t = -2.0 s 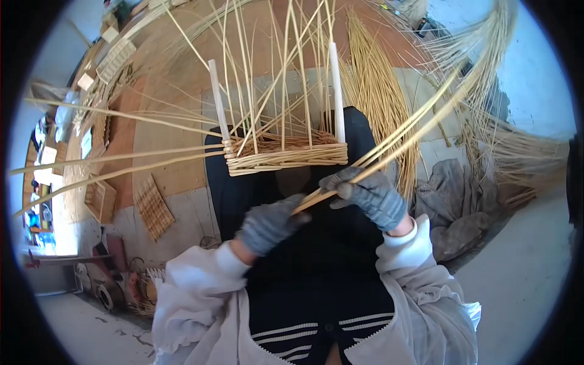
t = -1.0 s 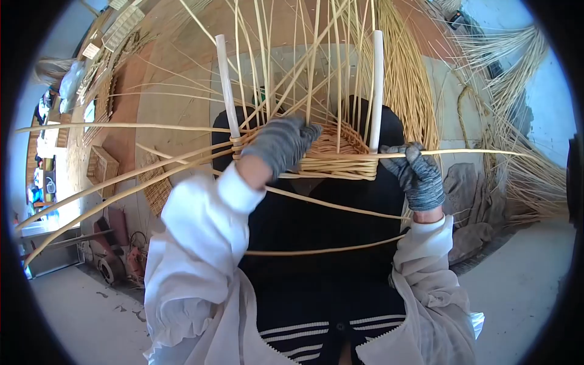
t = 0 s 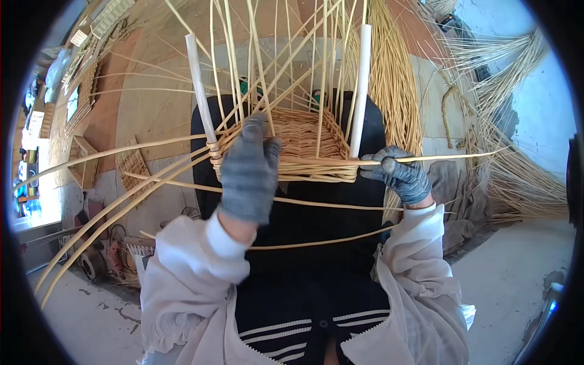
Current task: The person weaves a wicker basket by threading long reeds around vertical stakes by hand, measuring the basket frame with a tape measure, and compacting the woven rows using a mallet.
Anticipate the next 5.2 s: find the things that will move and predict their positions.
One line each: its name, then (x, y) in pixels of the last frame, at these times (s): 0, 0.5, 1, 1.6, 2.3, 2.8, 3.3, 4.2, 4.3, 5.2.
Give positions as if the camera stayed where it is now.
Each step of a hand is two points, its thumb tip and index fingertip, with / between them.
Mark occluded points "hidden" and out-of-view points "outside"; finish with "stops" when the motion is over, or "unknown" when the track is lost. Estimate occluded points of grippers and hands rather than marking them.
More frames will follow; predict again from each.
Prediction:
unfinished wicker basket: (287, 146) (287, 138) (284, 143) (298, 150) (299, 139) (303, 142) (278, 163) (302, 152) (307, 147) (311, 146)
long weaving reed: (370, 162) (387, 156) (372, 118) (409, 152) (411, 143) (401, 157) (424, 230) (391, 12) (427, 39) (401, 101)
left hand: (286, 138)/(273, 130) (336, 161)/(320, 160) (331, 153)/(311, 154) (321, 181)/(328, 147) (359, 180)/(352, 135) (358, 188)/(357, 135) (430, 235)/(430, 219) (388, 28)/(382, 20) (419, 59)/(414, 56) (327, 191)/(352, 166)
right hand: (388, 165)/(378, 160) (423, 147)/(422, 143) (408, 72)/(402, 64) (345, 183)/(358, 147) (362, 93)/(352, 102) (410, 153)/(392, 155) (412, 167)/(437, 129) (328, 154)/(339, 147) (334, 147)/(342, 143) (348, 159)/(347, 136)

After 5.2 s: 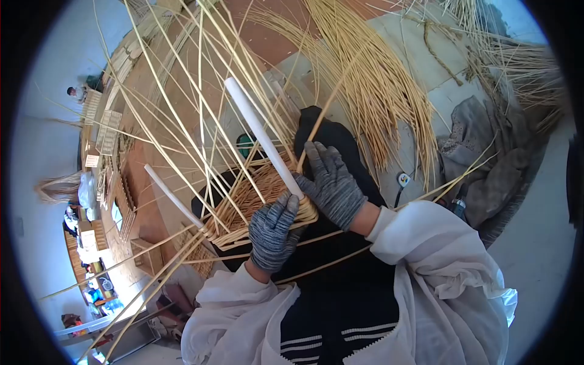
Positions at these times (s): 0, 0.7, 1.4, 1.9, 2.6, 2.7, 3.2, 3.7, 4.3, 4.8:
unfinished wicker basket: (258, 201) (245, 206) (237, 214) (240, 205) (257, 206) (251, 200) (253, 204) (257, 208) (246, 208) (231, 221)
long weaving reed: (310, 241) (310, 241) (333, 208) (327, 176) (338, 160) (339, 153) (265, 163) (355, 145) (297, 191) (297, 191)
left hand: (303, 225)/(298, 200) (261, 227)/(244, 208) (250, 256)/(247, 246) (222, 235)/(222, 220) (252, 212)/(257, 212) (258, 209)/(259, 210) (252, 201)/(252, 205) (265, 198)/(253, 205) (231, 242)/(224, 235) (204, 246)/(196, 239)
right hand: (308, 187)/(295, 168) (287, 219)/(267, 203) (296, 225)/(298, 218) (320, 159)/(320, 160) (335, 161)/(343, 156) (325, 144)/(338, 140) (228, 158)/(229, 125) (311, 170)/(308, 170) (214, 233)/(210, 225) (259, 209)/(258, 199)

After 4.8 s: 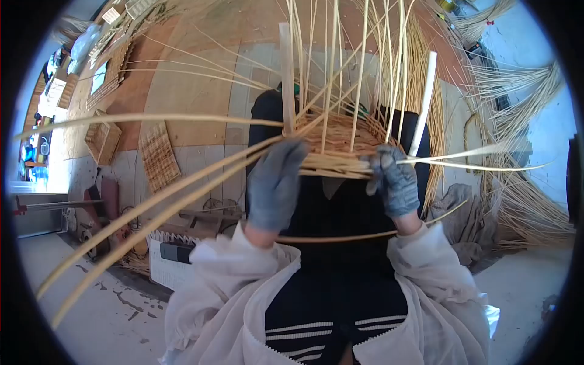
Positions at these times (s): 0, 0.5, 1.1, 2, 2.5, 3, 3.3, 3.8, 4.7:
unfinished wicker basket: (347, 148) (348, 145) (366, 157) (372, 149) (377, 147) (381, 155) (381, 155) (342, 136) (377, 141)
long weaving reed: (338, 239) (338, 239) (338, 239) (338, 239) (338, 239) (403, 249) (444, 259) (373, 45) (311, 118)
left hand: (309, 154)/(299, 139) (328, 135)/(314, 137) (400, 134)/(378, 104) (346, 170)/(362, 141) (348, 174)/(363, 151) (328, 231)/(332, 219) (342, 248)/(344, 241) (321, 128)/(307, 125) (361, 131)/(351, 99)
right hand: (387, 156)/(378, 147) (353, 60)/(365, 36) (459, 162)/(459, 159) (379, 181)/(395, 142) (374, 179)/(392, 147) (406, 247)/(407, 239) (385, 267)/(385, 251) (253, 113)/(236, 102) (333, 148)/(352, 143)

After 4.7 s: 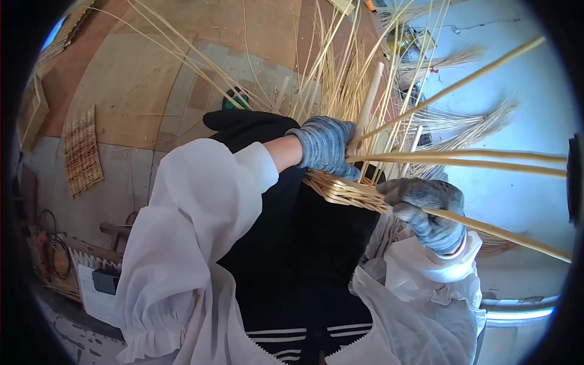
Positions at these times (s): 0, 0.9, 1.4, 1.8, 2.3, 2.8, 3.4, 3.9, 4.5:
unfinished wicker basket: (351, 182) (363, 185) (358, 197) (351, 190) (355, 197) (327, 184) (343, 192) (351, 197) (364, 198)
long weaving reed: (461, 219) (431, 266) (402, 173) (414, 179) (416, 180) (337, 94) (404, 123) (417, 177) (420, 196)
left hand: (352, 177)/(342, 143) (344, 100)/(353, 124) (327, 160)/(327, 137) (328, 188)/(313, 161) (329, 184)/(319, 161) (320, 171)/(313, 157) (322, 181)/(314, 160) (332, 180)/(315, 154) (314, 130)/(319, 123)
right hand: (407, 216)/(398, 206) (394, 241)/(382, 223) (381, 168)/(373, 168) (369, 172)/(366, 172) (345, 178)/(360, 175) (329, 91)/(334, 75) (413, 99)/(418, 76) (330, 211)/(341, 179) (337, 211)/(350, 180)

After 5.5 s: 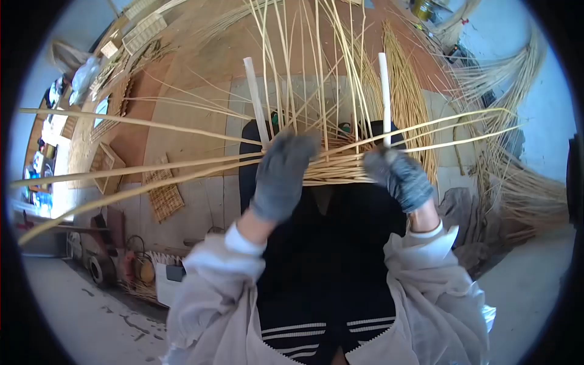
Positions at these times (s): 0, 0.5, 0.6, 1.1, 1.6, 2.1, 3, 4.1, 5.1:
unfinished wicker basket: (330, 162) (337, 160) (333, 165) (333, 160) (326, 161) (333, 167) (329, 150) (320, 153) (328, 151)
long weaving reed: (401, 130) (436, 145) (438, 147) (327, 49) (338, 40) (473, 179) hidden hidden hidden
left hand: (297, 162)/(308, 146) (328, 142)/(316, 137) (338, 149)/(324, 151) (332, 154)/(332, 148) (333, 140)/(317, 154) (362, 143)/(318, 139) (300, 173)/(275, 140) (295, 174)/(274, 143) (265, 150)/(268, 143)
right hand: (387, 152)/(372, 148) (407, 137)/(396, 138) (406, 138)/(398, 140) (336, 75)/(333, 62) (335, 46)/(332, 27) (464, 160)/(442, 160) (294, 143)/(290, 138) (316, 128)/(314, 127) (303, 173)/(303, 131)

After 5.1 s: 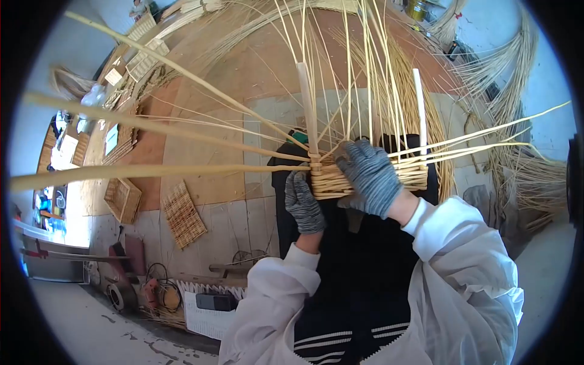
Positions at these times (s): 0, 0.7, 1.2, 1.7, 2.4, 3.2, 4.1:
unfinished wicker basket: (367, 173) (366, 168) (365, 171) (364, 176) (365, 186) stops
left hand: (304, 177)/(305, 169) (312, 188)/(295, 175) (324, 167)/(311, 170) (299, 122)/(307, 143) (347, 188)/(341, 188) (342, 136)/(319, 126) (422, 202)/(409, 158)
right hand: (345, 197)/(342, 156) (362, 205)/(363, 180) (411, 146)/(403, 164) (394, 157)/(389, 168) (426, 149)/(419, 154) (444, 176)/(436, 172) (476, 162)/(470, 162)

